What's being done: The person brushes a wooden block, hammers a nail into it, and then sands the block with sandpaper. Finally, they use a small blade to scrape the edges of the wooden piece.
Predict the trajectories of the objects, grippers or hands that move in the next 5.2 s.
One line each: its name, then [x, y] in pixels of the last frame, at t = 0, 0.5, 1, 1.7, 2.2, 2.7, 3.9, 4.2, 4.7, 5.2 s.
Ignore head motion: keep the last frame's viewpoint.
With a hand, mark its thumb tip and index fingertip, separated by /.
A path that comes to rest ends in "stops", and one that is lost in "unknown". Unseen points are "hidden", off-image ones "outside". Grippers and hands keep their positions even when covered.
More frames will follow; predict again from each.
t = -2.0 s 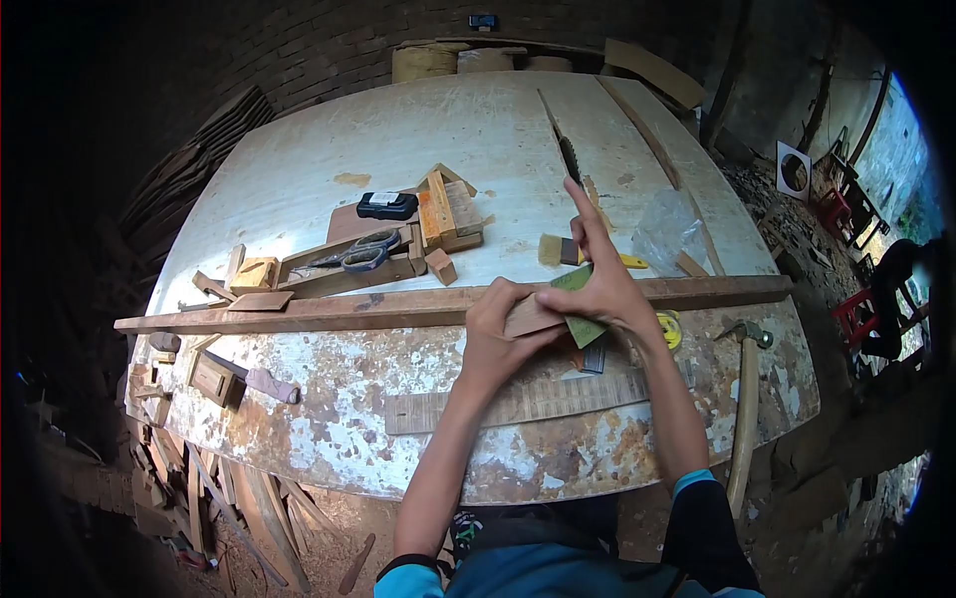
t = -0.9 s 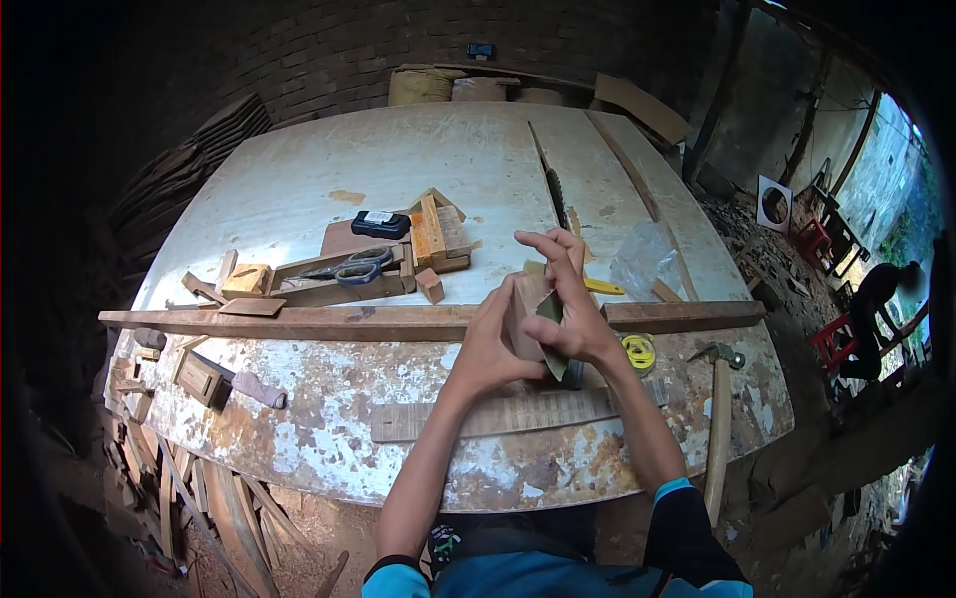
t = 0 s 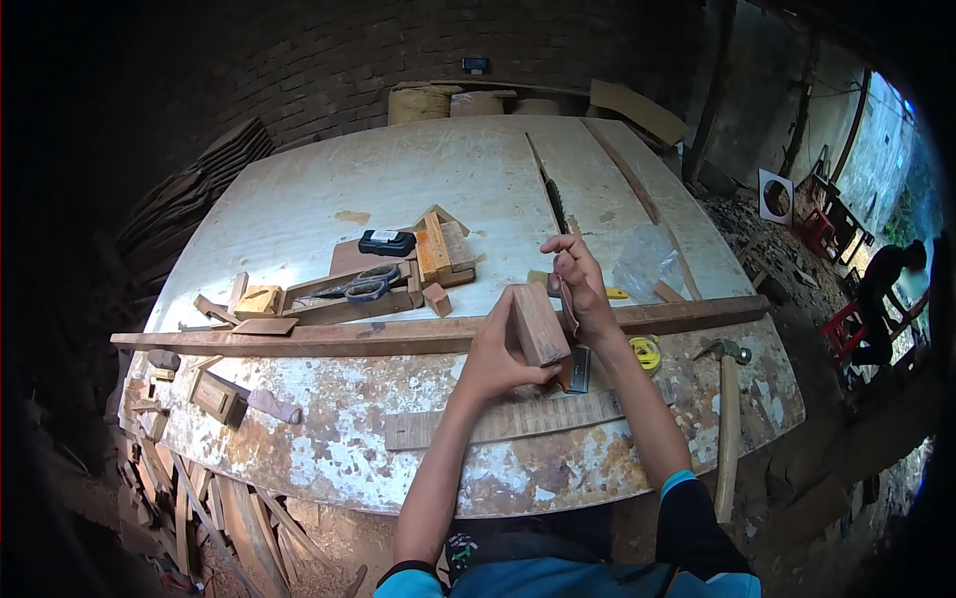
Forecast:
square wooden block: [538, 324] [527, 332] [532, 343] [536, 344] [539, 344] [543, 336] [541, 348] [531, 344] [509, 332] [544, 345]
maroon sandpaper with green backing: [569, 306] [521, 355] [519, 346] [508, 337] hidden hidden [532, 306] [539, 324] [551, 355] [611, 336]
left hand: [558, 371]/[518, 284] [553, 371]/[522, 301] [551, 383]/[531, 307] [552, 379]/[538, 315] [571, 378]/[520, 300] [568, 374]/[517, 296] [572, 373]/[524, 300] [565, 381]/[523, 295] [538, 373]/[492, 294] [506, 332]/[508, 294]
right hand: [546, 267]/[535, 250] [487, 344]/[521, 245] [484, 328]/[491, 247] [494, 363]/[497, 289] [526, 300]/[540, 271] [548, 294]/[530, 284] [531, 296]/[533, 263] [550, 350]/[552, 311] [549, 345]/[528, 316] [577, 368]/[584, 286]

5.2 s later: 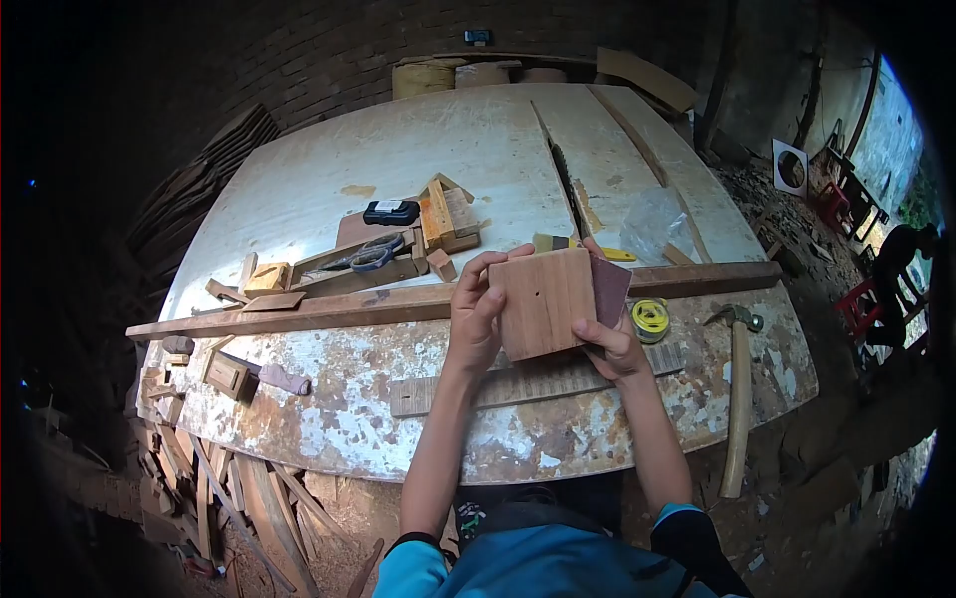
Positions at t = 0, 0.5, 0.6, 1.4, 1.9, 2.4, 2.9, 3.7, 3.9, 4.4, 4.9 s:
square wooden block: [542, 303] [559, 345] [572, 351] [554, 344] [552, 365] [434, 308] [529, 338] [589, 329] [630, 318] [586, 262] [581, 264]
maroon sandpaper with green backing: [608, 292] [616, 296] [631, 294] [585, 332] [550, 372] [533, 282] [529, 295] [529, 295] [529, 295] [547, 287] [543, 287]
left hand: [502, 290]/[505, 253] [565, 339]/[543, 299] [578, 355]/[557, 314] [582, 364]/[572, 332] [575, 366]/[566, 340] [393, 307]/[425, 283] [506, 328]/[498, 292] [559, 343]/[554, 294] [603, 354]/[586, 300] [564, 298]/[523, 280] [555, 310]/[523, 282]
right hand: [575, 327]/[584, 244] [624, 271]/[604, 236] [634, 272]/[620, 238] [564, 365]/[578, 294] [561, 388]/[543, 341] [534, 271]/[542, 246] [603, 324]/[532, 312] [587, 407]/[651, 270] [641, 353]/[671, 296] [580, 281]/[600, 246] [576, 289]/[600, 251]

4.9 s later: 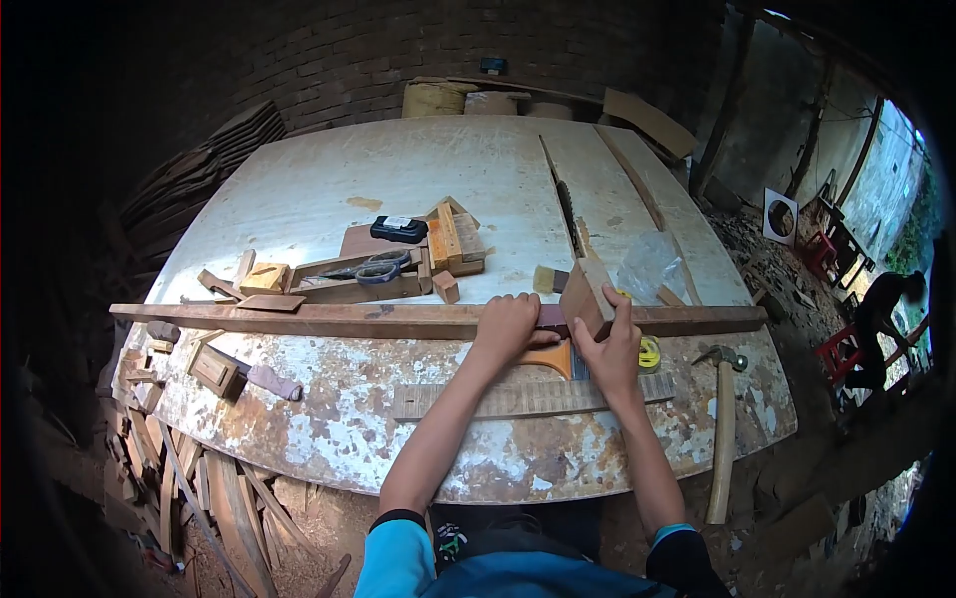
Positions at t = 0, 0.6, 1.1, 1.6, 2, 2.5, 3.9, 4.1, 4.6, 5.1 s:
square wooden block: [587, 298] [586, 293] [576, 297] [574, 290] [571, 271] [619, 346] [654, 321] [658, 326] [640, 348] [634, 342]
maroon sandpaper with green backing: [547, 317] [548, 320] [548, 319] [549, 316] [550, 311] [562, 314] [548, 309] [547, 301] [534, 292] [534, 297]
left hand: [554, 340]/[525, 311] [545, 310]/[530, 305] [545, 305]/[532, 305] [541, 301]/[529, 301] [537, 302]/[525, 303] [540, 299]/[528, 304] [533, 287]/[521, 293] [533, 280]/[523, 280] [535, 285]/[515, 282] [522, 291]/[521, 289]
right hand: [580, 321]/[605, 287] [580, 311]/[608, 279] [570, 318]/[593, 282] [567, 309]/[589, 276] [565, 296]/[587, 263] [642, 337]/[650, 318] [677, 337]/[658, 322] [687, 345]/[664, 321] [670, 355]/[664, 317] [660, 346]/[661, 315]

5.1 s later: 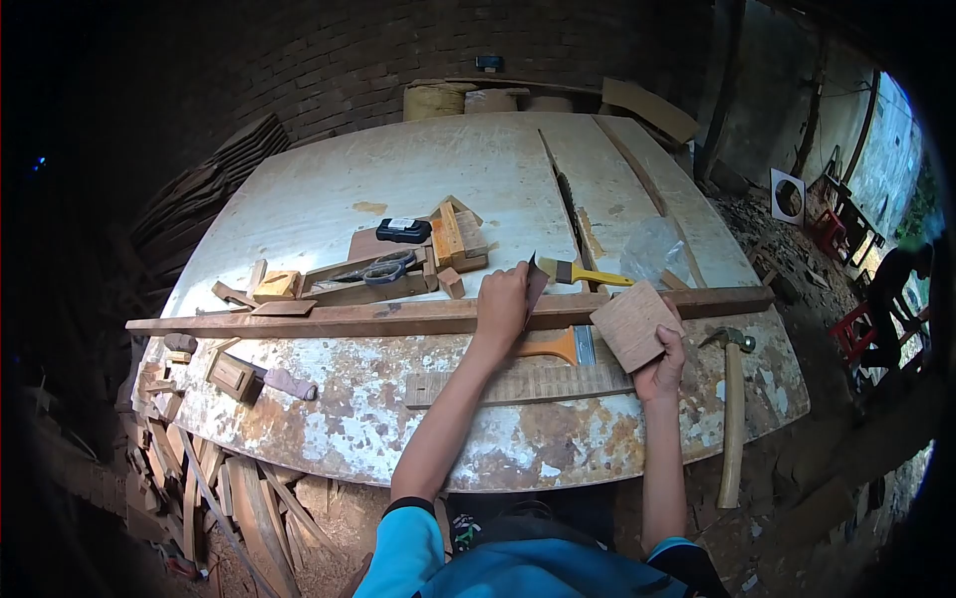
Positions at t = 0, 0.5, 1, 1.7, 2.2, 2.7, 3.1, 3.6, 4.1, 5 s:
square wooden block: [635, 326] [639, 329] [630, 334] [586, 305] [583, 297] [663, 318] [697, 315] [662, 321] [597, 260] [607, 312]
maroon sandpaper with green backing: [533, 287] [551, 309] [567, 311] [557, 305] [559, 317] [573, 303] [585, 307] [581, 305] stops
left hand: [523, 282]/[521, 280] [540, 290]/[537, 270] [553, 292]/[544, 281] [548, 285]/[538, 292] [551, 285]/[541, 292] [549, 279]/[531, 290] [570, 306]/[563, 284] [567, 326]/[554, 289] [568, 328]/[551, 297] [569, 322]/[551, 299]
right hand: [660, 329]/[661, 298] [665, 328]/[665, 303] [642, 342]/[653, 309] [575, 325]/[589, 296] [573, 316]/[588, 291] [692, 316]/[676, 303] [742, 341]/[708, 303] [708, 327]/[684, 292] [587, 279]/[598, 248] [594, 326]/[610, 295]

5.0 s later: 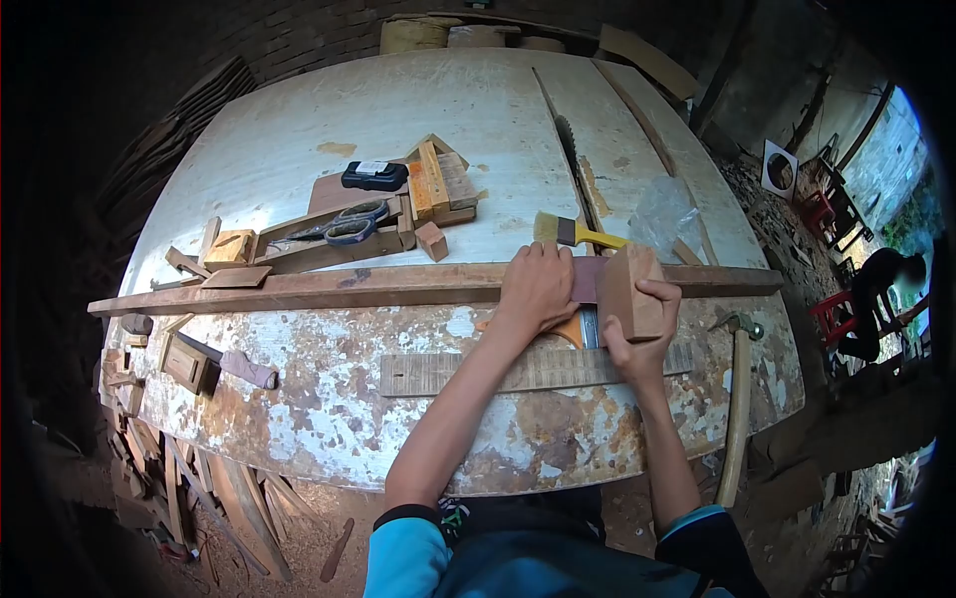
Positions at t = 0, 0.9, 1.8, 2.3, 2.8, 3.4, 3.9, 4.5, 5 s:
square wooden block: [629, 295] [618, 270] [695, 309] [550, 219] [565, 296] [559, 295] [562, 295] [539, 272] [544, 303]
maroon sandpaper with green backing: [583, 280] [579, 280] [589, 279] [594, 294] [646, 285] [576, 232] [580, 251] [629, 257] [571, 300]
left hand: [575, 295]/[555, 266] [571, 288]/[558, 266] [585, 320]/[567, 238] [569, 193]/[517, 136] [579, 307]/[560, 253] [559, 307]/[543, 281] [559, 311]/[546, 279] [556, 292]/[521, 251] [554, 317]/[554, 256]
right hand: [611, 310]/[636, 276] [602, 291]/[626, 252] [747, 309]/[719, 280] [624, 272]/[629, 227] [651, 264]/[643, 267] [576, 243]/[575, 207] [587, 257]/[580, 214] [614, 294]/[625, 224] [594, 317]/[562, 256]

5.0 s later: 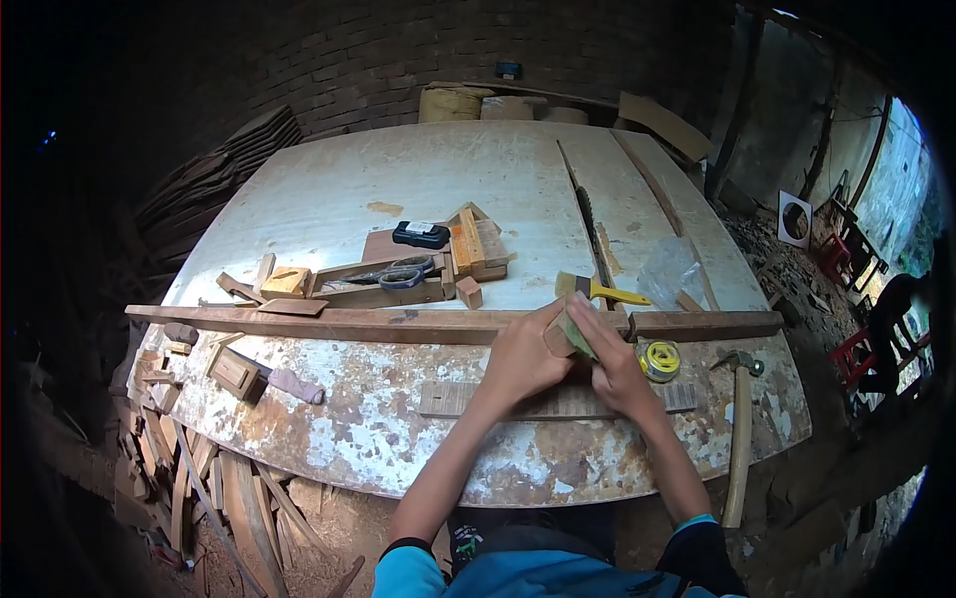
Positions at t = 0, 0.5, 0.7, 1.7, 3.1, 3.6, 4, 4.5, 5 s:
square wooden block: [559, 336] [577, 338] [577, 334] [558, 334] [558, 338] [562, 329] [554, 337] [537, 341] [535, 338]
maroon sandpaper with green backing: [580, 333] [595, 317] [593, 305] [574, 325] [575, 337] [585, 308] [580, 319] [572, 345] [570, 338]
left hand: [566, 347]/[567, 300] [577, 351]/[573, 314] [580, 346]/[573, 317] [575, 347]/[568, 307] [560, 348]/[557, 301] [562, 344]/[561, 299] [549, 354]/[550, 314] [543, 358]/[536, 313] [545, 358]/[529, 313]
right hand: [599, 348]/[571, 297] [613, 350]/[585, 297] [608, 345]/[578, 291] [600, 352]/[559, 297] [599, 359]/[565, 310] [600, 340]/[575, 283] [597, 341]/[560, 297] [578, 367]/[552, 314] [574, 363]/[554, 309]

